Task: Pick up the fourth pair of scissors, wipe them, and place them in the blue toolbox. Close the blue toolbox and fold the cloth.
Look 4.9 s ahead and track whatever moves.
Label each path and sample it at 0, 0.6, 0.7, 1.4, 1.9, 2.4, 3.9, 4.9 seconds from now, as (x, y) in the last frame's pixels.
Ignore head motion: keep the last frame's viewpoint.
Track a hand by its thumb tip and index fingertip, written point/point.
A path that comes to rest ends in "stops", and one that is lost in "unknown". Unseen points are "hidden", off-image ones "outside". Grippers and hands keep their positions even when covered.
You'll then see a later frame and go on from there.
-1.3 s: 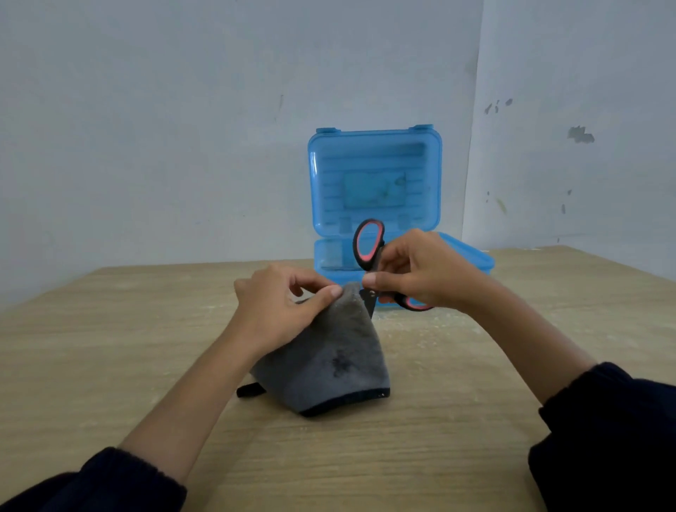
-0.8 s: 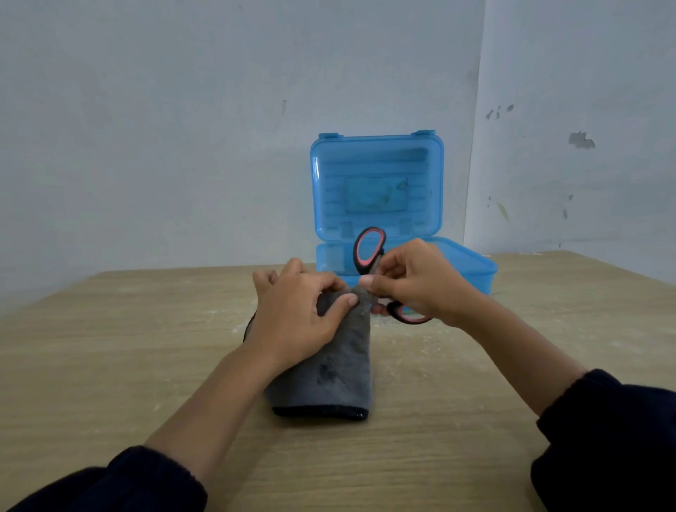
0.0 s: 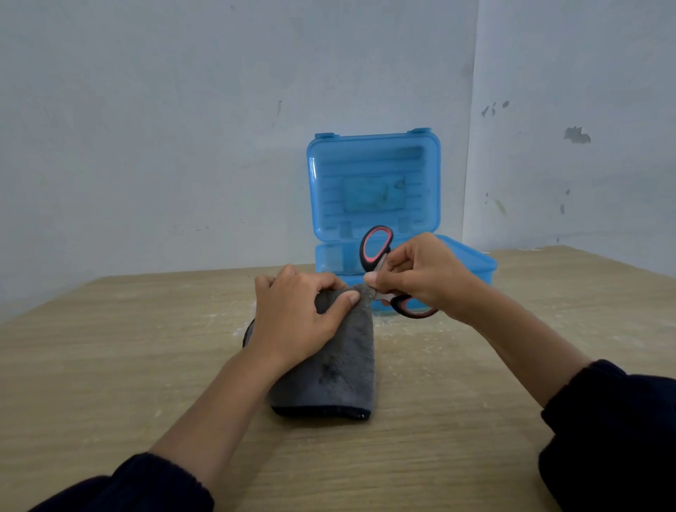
scissors with black and red handles: (376, 288) (413, 270) (409, 265) (364, 257) (336, 257) (324, 249) (373, 271) hidden
blue plastic toolbox: (389, 230) (389, 230) (389, 230) (389, 230) (389, 230) (389, 230) (389, 230) (398, 246)
left hand: (357, 288)/(349, 287) (338, 293)/(327, 298) (343, 301)/(330, 291) (362, 295)/(364, 296) (345, 287)/(348, 286) (330, 274)/(332, 272) (305, 290)/(307, 286) (335, 291)/(306, 238)
right hand: (361, 279)/(377, 290) (407, 259)/(416, 249) (409, 255)/(423, 240) (379, 245)/(395, 248) (366, 251)/(371, 277) (352, 276)/(359, 263) (351, 173)/(346, 143) (382, 211)/(359, 187)

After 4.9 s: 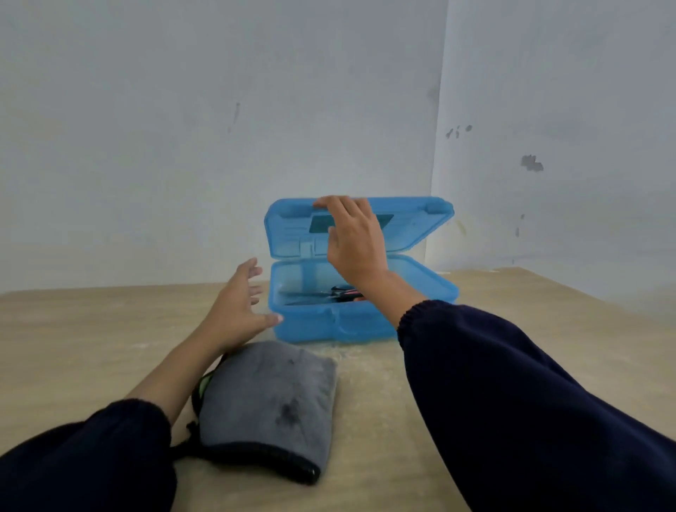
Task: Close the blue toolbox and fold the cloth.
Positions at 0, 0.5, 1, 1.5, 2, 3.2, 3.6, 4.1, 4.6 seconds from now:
gray cloth with black trim: (266, 409) (266, 409) (266, 409) (266, 409) (264, 400) (245, 318) (198, 318) (199, 278) (209, 318)
blue plastic toolbox: (359, 270) (363, 290) stops
left hand: (289, 320)/(259, 258) (293, 318)/(297, 267) (305, 308)/(312, 276) (314, 308)/(311, 278) (309, 345)/(313, 353) (192, 291)/(197, 283) (143, 256)/(159, 253) (154, 274)/(166, 264) (166, 348)/(177, 331)
right hand: (342, 233)/(318, 206) (335, 306)/(333, 265) (446, 297)/(413, 263) (438, 298)/(420, 265) (378, 329)/(366, 325) (257, 289)/(256, 266) (212, 256)/(219, 258) (219, 275)/(211, 259) (227, 336)/(219, 332)

